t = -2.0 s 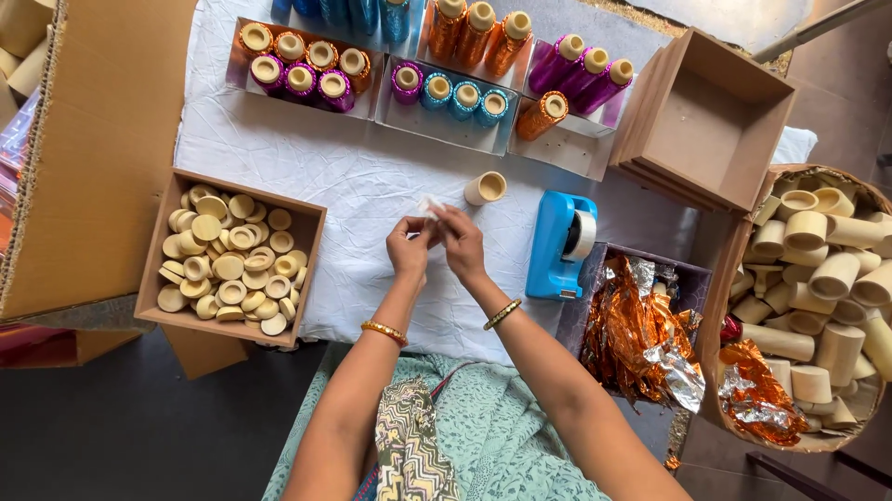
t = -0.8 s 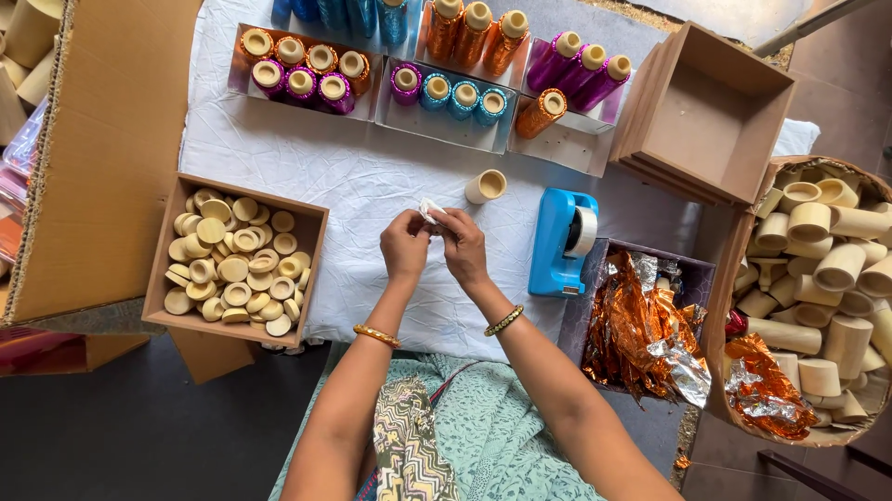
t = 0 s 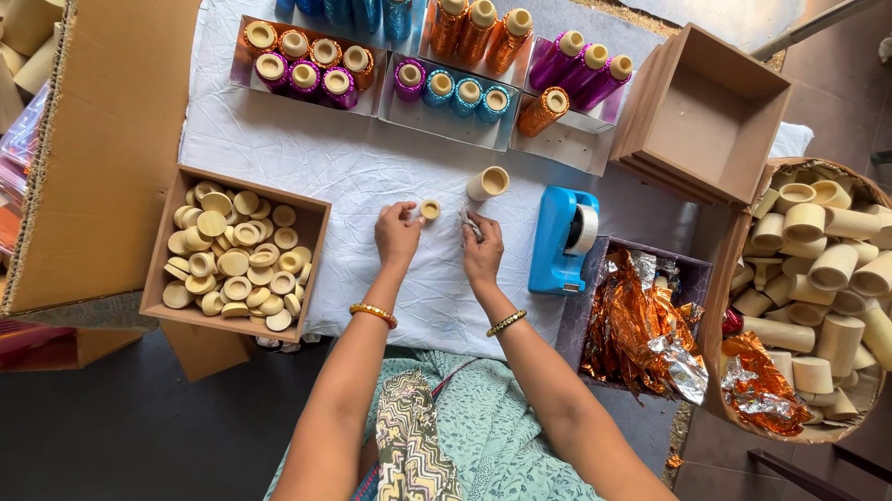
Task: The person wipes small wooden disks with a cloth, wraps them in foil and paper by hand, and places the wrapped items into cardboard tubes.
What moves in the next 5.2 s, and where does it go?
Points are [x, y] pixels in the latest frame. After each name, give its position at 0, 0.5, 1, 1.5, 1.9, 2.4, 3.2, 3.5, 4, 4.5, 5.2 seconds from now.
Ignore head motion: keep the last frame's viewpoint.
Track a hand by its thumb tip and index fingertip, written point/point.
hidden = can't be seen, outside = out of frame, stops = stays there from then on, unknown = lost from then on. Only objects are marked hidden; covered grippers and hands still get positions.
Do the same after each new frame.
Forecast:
small white cloth: [471, 225] [437, 206] [431, 208] [435, 204] [450, 214] [467, 225] [431, 208] [434, 216] [436, 215] [431, 207] [459, 227]
left hand: [420, 219]/[412, 206] [432, 218]/[431, 199] [429, 218]/[430, 201] [430, 220]/[430, 202] [428, 215]/[428, 200] [429, 222]/[427, 207] [437, 220]/[430, 220] [433, 221]/[428, 219] [431, 215]/[426, 208] [429, 219]/[424, 214] [422, 228]/[412, 199]
right hand: [466, 223]/[469, 210] [434, 218]/[431, 208] [440, 220]/[433, 213] [439, 217]/[432, 206] [437, 216]/[429, 215] [462, 216]/[462, 204] [437, 218]/[428, 206] [439, 219]/[429, 204] [438, 217]/[430, 203] [436, 217]/[430, 201] [454, 227]/[459, 218]

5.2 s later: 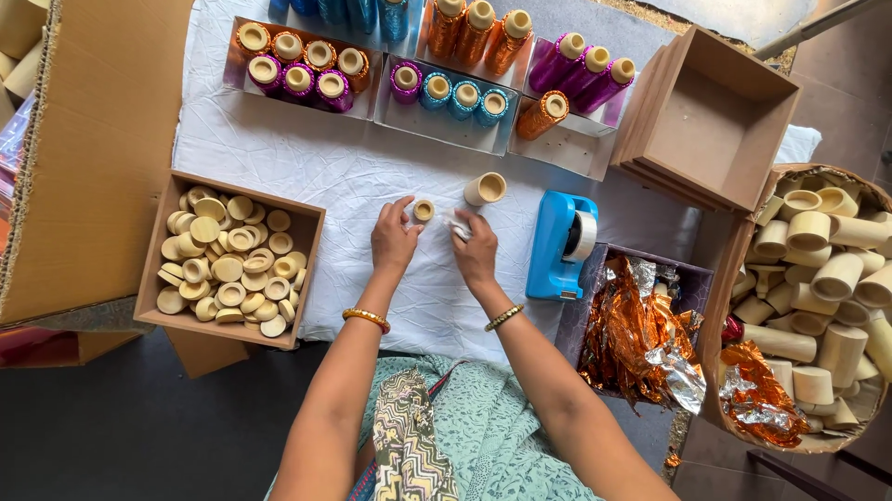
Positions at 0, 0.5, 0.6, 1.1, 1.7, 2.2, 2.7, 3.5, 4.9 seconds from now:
small white cloth: [459, 228] [446, 221] [443, 220] [431, 213] [433, 212] [441, 218] [450, 223] [446, 234] [448, 235]
small round wooden disk: [424, 210] [419, 210] [418, 213] [421, 213] [421, 214] [419, 214] [426, 214] [427, 219] [419, 183]
left hand: [421, 229]/[411, 200] [422, 217]/[422, 198] [423, 216]/[423, 200] [425, 220]/[425, 201] [423, 221]/[424, 202] [423, 218]/[422, 204] [427, 222]/[423, 202] [423, 222]/[424, 205] [425, 193]/[419, 170]
right hand: [453, 228]/[458, 219] [427, 216]/[426, 209] [428, 217]/[425, 213] [428, 213]/[429, 205] [427, 218]/[426, 210] [428, 218]/[426, 214] [444, 224]/[447, 219] [442, 223]/[440, 232] [448, 242]/[444, 227]

